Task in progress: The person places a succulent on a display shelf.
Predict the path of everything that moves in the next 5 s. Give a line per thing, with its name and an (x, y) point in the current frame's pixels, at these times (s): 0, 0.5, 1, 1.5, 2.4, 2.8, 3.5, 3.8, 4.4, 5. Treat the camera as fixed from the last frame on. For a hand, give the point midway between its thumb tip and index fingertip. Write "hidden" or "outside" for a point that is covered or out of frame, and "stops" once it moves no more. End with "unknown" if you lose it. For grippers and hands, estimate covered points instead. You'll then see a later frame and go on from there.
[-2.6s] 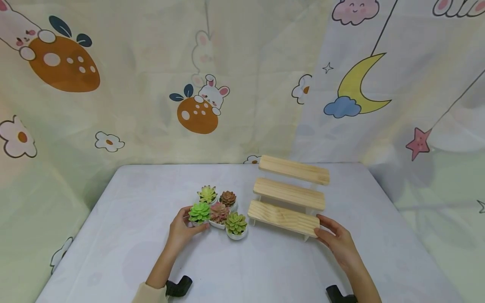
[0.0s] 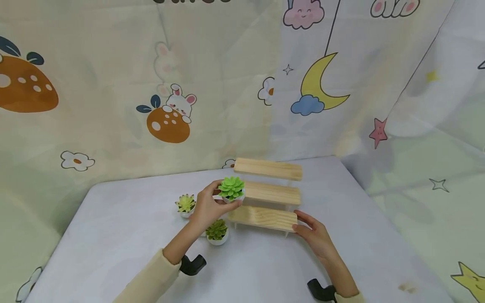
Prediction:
bright green succulent in round white pot: (232, 190) (245, 174) (255, 160) (267, 157) stops
left hand: (236, 192) (249, 176) (259, 164) (271, 161) (269, 159) (264, 159) (237, 166) (216, 170) (187, 187) (180, 206)

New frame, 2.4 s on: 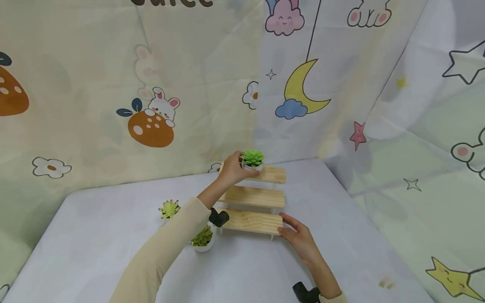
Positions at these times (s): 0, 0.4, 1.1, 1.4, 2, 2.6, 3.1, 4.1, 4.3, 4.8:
pale yellow-green succulent in round white pot: (170, 210) (170, 210) (170, 210) (170, 210) (170, 210) (170, 210) (169, 209) (163, 199) (167, 194) (189, 187)
left hand: (254, 162) (249, 162) (222, 169) (201, 174) (170, 192) (164, 212) (170, 213) (166, 201) (170, 196) (193, 188)

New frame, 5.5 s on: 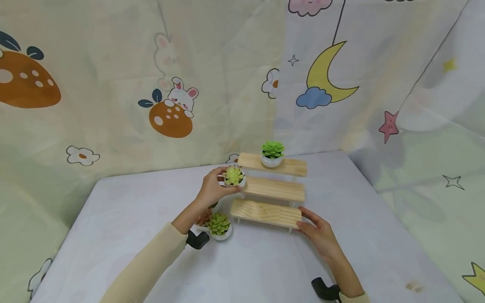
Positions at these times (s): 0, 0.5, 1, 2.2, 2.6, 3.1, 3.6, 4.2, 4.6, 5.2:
pale yellow-green succulent in round white pot: (234, 178) (246, 177) stops
pink succulent in square white pot: (204, 220) (204, 220) (204, 220) (204, 220) (204, 220) (204, 220) (204, 220) (200, 217) (199, 218) (187, 214)
left hand: (237, 179) (249, 178) (250, 178) (226, 190) (205, 200) (191, 212) (197, 221) (204, 219) (202, 219) (192, 215)

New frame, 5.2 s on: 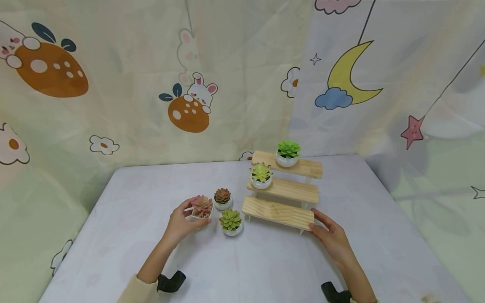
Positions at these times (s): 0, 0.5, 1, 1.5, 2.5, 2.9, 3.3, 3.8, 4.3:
pink succulent in square white pot: (201, 208) (210, 204) (231, 203) (253, 206) (295, 198) (300, 186) (303, 182) stops
left hand: (205, 209) (213, 207) (236, 206) (258, 208) (300, 200) (308, 189) (310, 183) (310, 183) (302, 187)

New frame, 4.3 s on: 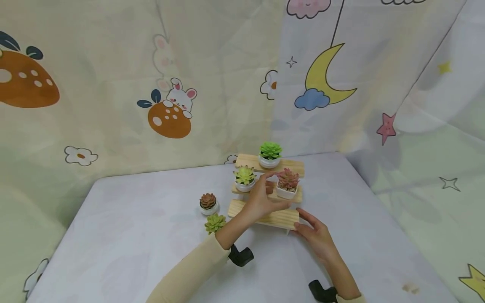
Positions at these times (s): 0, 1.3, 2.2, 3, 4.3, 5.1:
olive green succulent in round white pot: (215, 225) (215, 225) (215, 225) (214, 225) (220, 221) (229, 211)
left hand: (285, 187) (244, 208) (209, 223) (217, 227) (221, 223) (230, 213)

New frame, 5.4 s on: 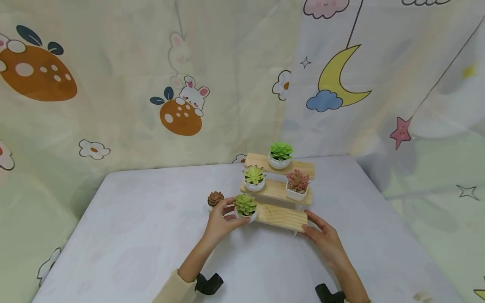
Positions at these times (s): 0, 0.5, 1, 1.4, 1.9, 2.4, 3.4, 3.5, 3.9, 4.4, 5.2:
brown succulent in round white pot: (215, 200) (215, 200) (215, 200) (215, 200) (215, 200) (215, 200) (216, 201) (216, 201) (215, 205) (214, 219) (229, 234)
left hand: (245, 209) (253, 207) (252, 208) (247, 208) (229, 207) (213, 207) (218, 202) (218, 203) (217, 207) (217, 221) (232, 236)

